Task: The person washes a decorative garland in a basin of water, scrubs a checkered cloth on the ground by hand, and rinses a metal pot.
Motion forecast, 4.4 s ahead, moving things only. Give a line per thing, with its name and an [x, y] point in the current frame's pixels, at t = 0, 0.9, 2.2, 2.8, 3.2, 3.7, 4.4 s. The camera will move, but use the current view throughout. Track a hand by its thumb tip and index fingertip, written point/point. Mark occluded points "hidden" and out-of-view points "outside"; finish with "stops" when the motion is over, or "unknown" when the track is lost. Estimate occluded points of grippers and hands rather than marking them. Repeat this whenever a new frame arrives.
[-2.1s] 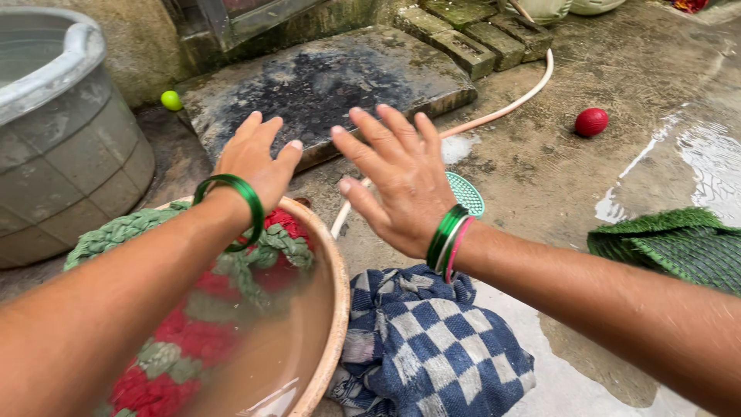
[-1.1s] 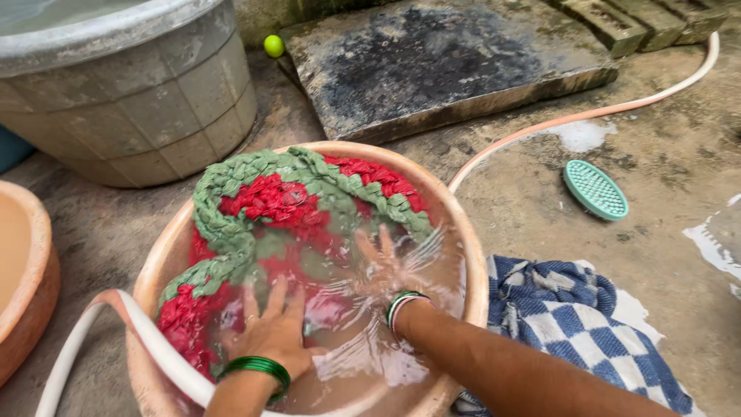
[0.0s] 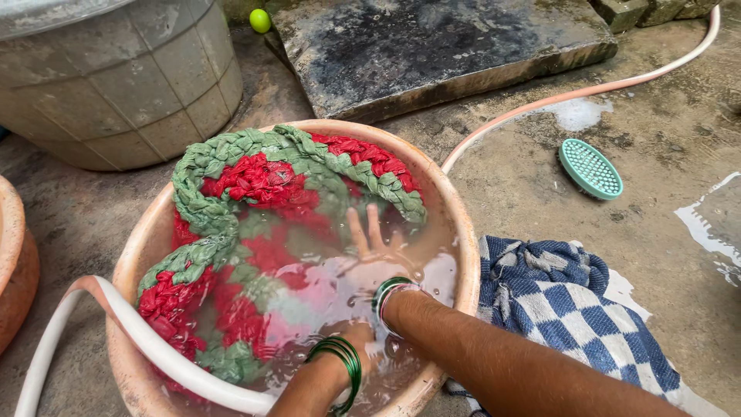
white and pink hose: [191, 376] [244, 415] [279, 363] [278, 365] [287, 364] [292, 366] [208, 370]
left hand: [375, 362]/[364, 335] [368, 353]/[370, 332] [276, 384]/[300, 340] [272, 391]/[294, 348] [280, 393]/[304, 348] [283, 395]/[310, 350] [309, 358]/[309, 320]
right hand: [354, 268]/[339, 229] [358, 232]/[353, 244] [352, 223]/[319, 232] [347, 225]/[313, 234] [346, 227]/[312, 235] [342, 232]/[321, 250] [344, 243]/[342, 235]

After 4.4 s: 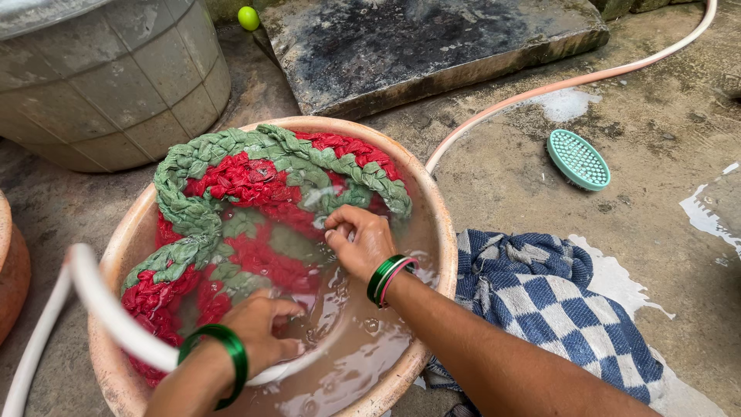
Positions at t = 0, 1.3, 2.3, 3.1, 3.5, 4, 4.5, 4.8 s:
red and green braided garland: [257, 226] [262, 237] [262, 223] [261, 230] [243, 235] [269, 223] [247, 217] [245, 236]
white and pink hose: [185, 364] [172, 323] stops
left hand: [294, 352]/[295, 314] [280, 265]/[265, 253] [293, 290]/[268, 228] [262, 246]/[218, 227] [314, 297]/[307, 283] [298, 263]/[273, 222] [299, 274]/[275, 226] [236, 225]/[246, 212]
right hand: [327, 237]/[325, 229] [353, 275]/[340, 262] [315, 256]/[330, 228] [342, 221]/[345, 183] [286, 230]/[289, 190] [298, 235]/[296, 195] [290, 218]/[292, 180] [315, 225]/[289, 182]

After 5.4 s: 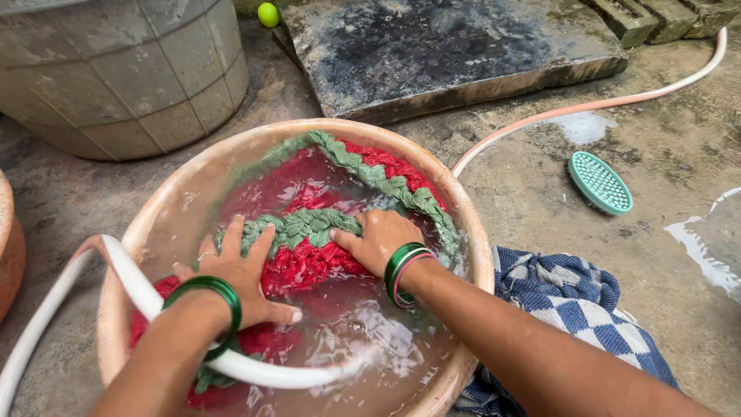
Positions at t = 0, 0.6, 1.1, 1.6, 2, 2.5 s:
red and green braided garland: [301, 249] [297, 229] [292, 238] [299, 242] [314, 254] [299, 230]
left hand: [301, 322]/[271, 231] [284, 278]/[258, 213] [256, 253]/[257, 207] [284, 281]/[258, 209] [364, 320]/[332, 244] [336, 249]/[290, 200]
right hand: [330, 236]/[358, 234] [326, 198]/[359, 199] [333, 215]/[357, 224] [349, 219]/[361, 211] [354, 233]/[364, 235] [324, 192]/[339, 192]

